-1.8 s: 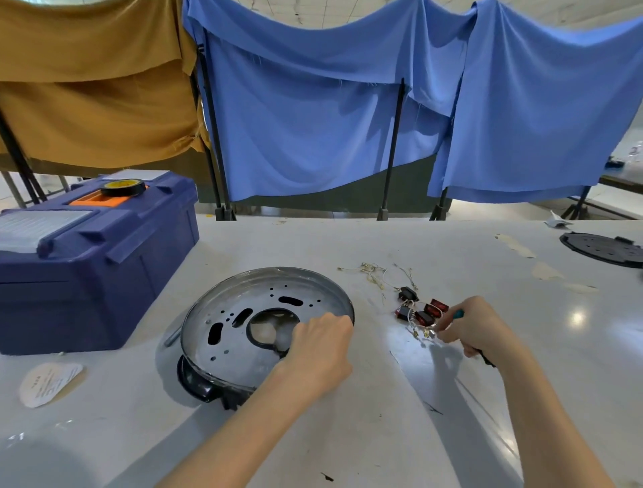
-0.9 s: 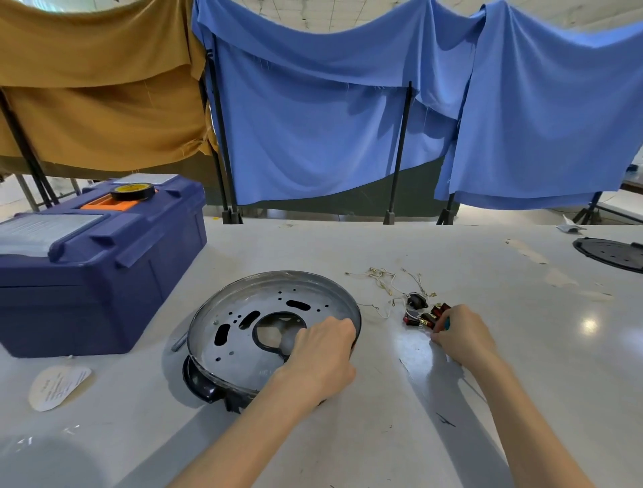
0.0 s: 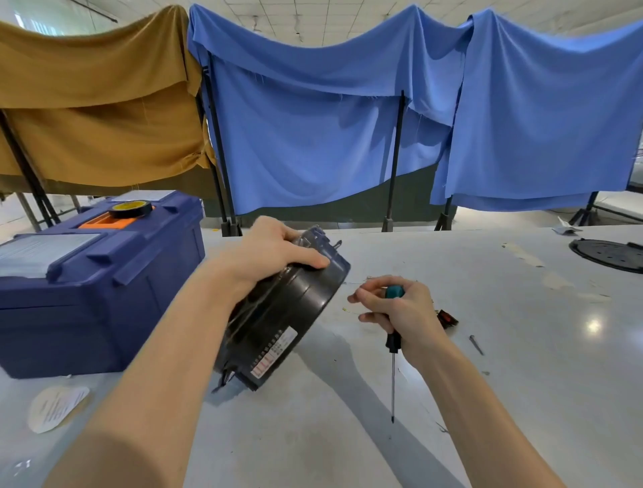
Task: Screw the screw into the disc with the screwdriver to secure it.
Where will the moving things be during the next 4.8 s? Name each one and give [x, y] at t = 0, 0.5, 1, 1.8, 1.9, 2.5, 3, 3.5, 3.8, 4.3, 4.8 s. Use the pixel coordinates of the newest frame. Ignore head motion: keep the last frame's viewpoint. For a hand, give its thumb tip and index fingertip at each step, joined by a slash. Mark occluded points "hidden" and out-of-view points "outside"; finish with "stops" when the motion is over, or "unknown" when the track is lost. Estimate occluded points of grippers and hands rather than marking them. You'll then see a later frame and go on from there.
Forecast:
round black base with perforated metal disc: [281, 308] [264, 307] [262, 307] [283, 308] [290, 307] [288, 323] [290, 336] stops
teal-handled screwdriver: [394, 347] [351, 317] [335, 314] [363, 338] [376, 340] [412, 375] [408, 402] [407, 398] [418, 386] [413, 367] [427, 320]
left hand: [330, 260]/[322, 253] [285, 249]/[287, 249] [286, 249]/[287, 249] [319, 243]/[311, 242] [329, 246]/[323, 244] [357, 317]/[341, 323] [357, 362]/[363, 327] [349, 376]/[356, 353] [362, 382]/[364, 340] [342, 366]/[358, 336] [350, 367]/[361, 352]
right hand: [358, 295]/[360, 293] [325, 257]/[325, 257] [321, 251]/[320, 252] [337, 277]/[335, 257] [349, 277]/[344, 260] [370, 329]/[369, 325] [370, 368]/[367, 361] [369, 359]/[377, 353] [384, 346]/[389, 341] [370, 327]/[360, 313] [411, 244]/[409, 270]

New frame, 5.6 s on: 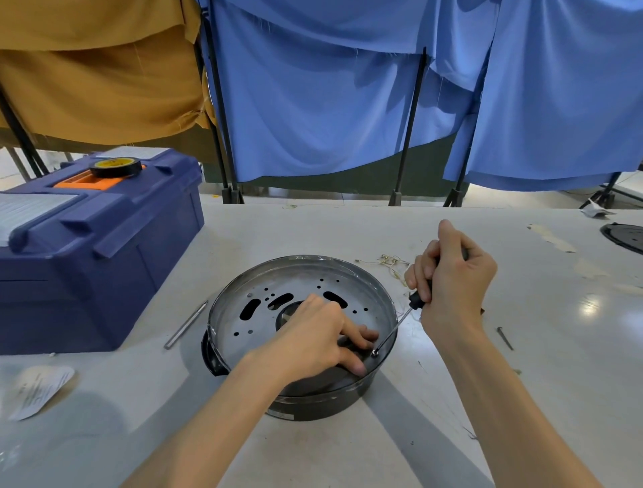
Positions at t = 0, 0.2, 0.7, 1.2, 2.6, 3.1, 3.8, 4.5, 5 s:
teal-handled screwdriver: [416, 301] [406, 297] [388, 299] [382, 290] [376, 296] [376, 295] [382, 296] [395, 297] [384, 298]
left hand: [367, 367]/[374, 339] [365, 368]/[374, 340] [398, 319]/[397, 296] [391, 292]/[400, 291] [370, 290]/[391, 291] [374, 297]/[394, 298] [390, 302]/[395, 292] [392, 304]/[408, 294] [392, 300]/[400, 291]
right hand: [440, 222]/[429, 260] [433, 231]/[409, 254] [384, 236]/[377, 247] [374, 249]/[366, 233] [369, 249]/[358, 230] [362, 247]/[358, 221] [368, 249]/[372, 246] [382, 236]/[394, 251] [374, 244]/[371, 244]

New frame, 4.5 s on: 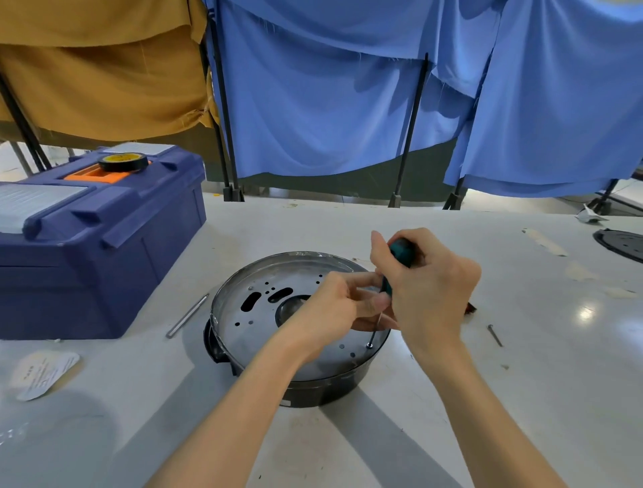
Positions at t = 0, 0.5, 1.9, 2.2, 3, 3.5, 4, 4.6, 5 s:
teal-handled screwdriver: [388, 289] [377, 289] [389, 293] [383, 292] [382, 294] [390, 297] [465, 335] [432, 362] [443, 374]
left hand: [386, 296]/[401, 288] [386, 292]/[394, 284] [355, 359]/[371, 335] [367, 351]/[368, 345] [373, 347]/[367, 345] [365, 342]/[371, 341] [370, 342]/[374, 334] [363, 335]/[371, 341] [403, 395]/[357, 355]
right hand: [377, 231]/[388, 245] [369, 238]/[366, 238] [372, 241]/[394, 253] [360, 239]/[391, 252] [359, 249]/[384, 254] [389, 241]/[412, 265] [450, 285]/[452, 295] [385, 312]/[395, 320] [400, 321]/[402, 334]

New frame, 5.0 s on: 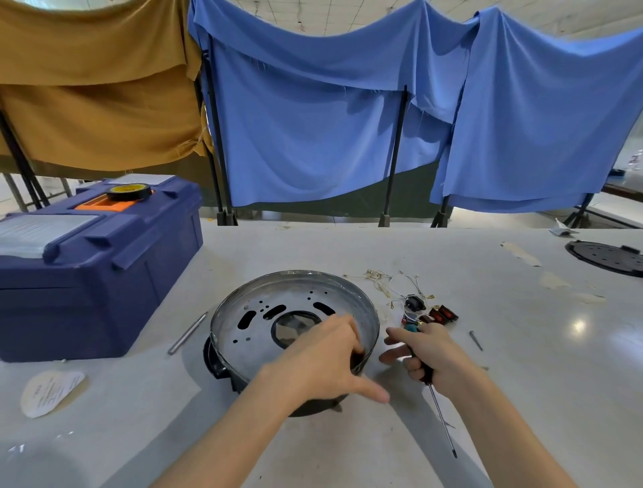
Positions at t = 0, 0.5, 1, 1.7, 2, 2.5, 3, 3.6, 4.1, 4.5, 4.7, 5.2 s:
round black base with perforated metal disc: [294, 337] [289, 324] [295, 298] [290, 286] [275, 301] [290, 294] [299, 293] [286, 262] [309, 273] [293, 308] [305, 328] [312, 344]
teal-handled screwdriver: [428, 379] [420, 386] [401, 367] [345, 338] [321, 356] [298, 332] [313, 352] [362, 343] [388, 350] [421, 382] [433, 401] [445, 351]
left hand: [389, 396]/[347, 364] [360, 330]/[339, 337] [354, 274]/[349, 279] [264, 240]/[275, 244] [218, 267]/[243, 266] [215, 294]/[250, 287] [222, 306]/[247, 299] [273, 218]/[280, 224] [332, 242]/[332, 247] [359, 311]/[342, 324] [369, 350]/[351, 351] [403, 373]/[362, 378]
right hand: [387, 331]/[389, 344] [376, 349]/[375, 354] [367, 315]/[352, 298] [308, 273]/[297, 242] [270, 302]/[263, 280] [273, 332]/[274, 315] [284, 339]/[280, 325] [321, 284]/[324, 249] [355, 286]/[352, 262] [382, 333]/[363, 334] [387, 360]/[383, 358] [423, 291]/[419, 298]

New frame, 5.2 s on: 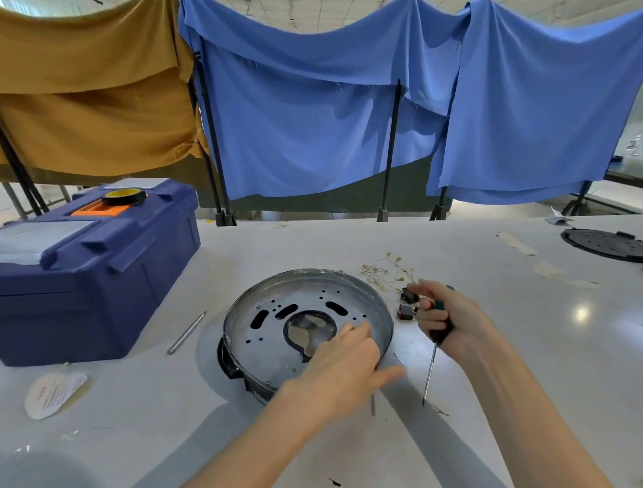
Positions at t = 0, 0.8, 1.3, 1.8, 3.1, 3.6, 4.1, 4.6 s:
teal-handled screwdriver: [437, 339] [398, 303] [375, 300] [385, 304] [387, 301] [381, 303] [373, 305] [380, 298]
left hand: [395, 362]/[356, 368] [370, 374]/[380, 339] [371, 370]/[375, 343] [373, 358]/[375, 341] [378, 344]/[378, 344] [378, 347]/[379, 345] [376, 348]/[379, 347] [394, 304]/[395, 294]
right hand: [415, 282]/[410, 289] [416, 237]/[415, 264] [380, 250]/[359, 252] [383, 247]/[392, 265] [381, 244]/[408, 264] [370, 269]/[380, 263] [348, 266]/[369, 263] [367, 250]/[393, 266]

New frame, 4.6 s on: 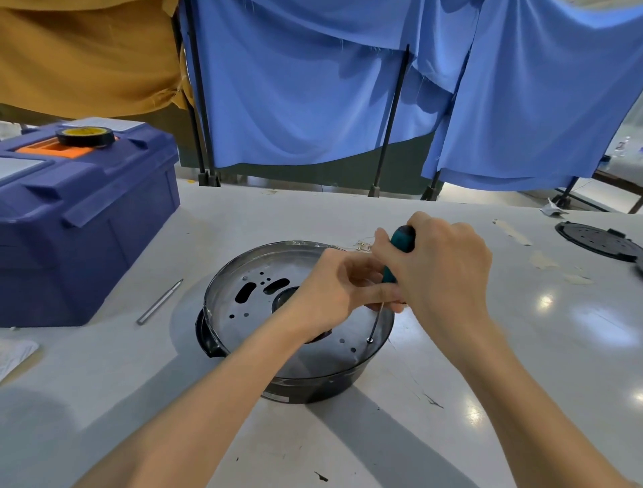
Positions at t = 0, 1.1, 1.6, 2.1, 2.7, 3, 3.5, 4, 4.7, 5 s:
teal-handled screwdriver: [388, 281] [387, 281] [391, 283] [383, 288] [386, 281] [379, 285] [384, 288] [388, 287] [377, 281] [374, 287]
left hand: [404, 289]/[405, 278] [386, 288]/[401, 294] [374, 337]/[380, 319] [370, 342]/[364, 332] [376, 325]/[370, 327] [374, 329]/[370, 328] [385, 309]/[392, 291] [386, 300]/[402, 296] [380, 295]/[393, 294] [376, 297]/[391, 293]
right hand: [378, 225]/[407, 246] [372, 236]/[386, 237] [378, 195]/[420, 245] [389, 196]/[399, 248] [400, 178]/[383, 239] [350, 203]/[394, 250] [409, 214]/[390, 250] [361, 193]/[414, 242] [357, 175]/[380, 239] [345, 203]/[381, 249]

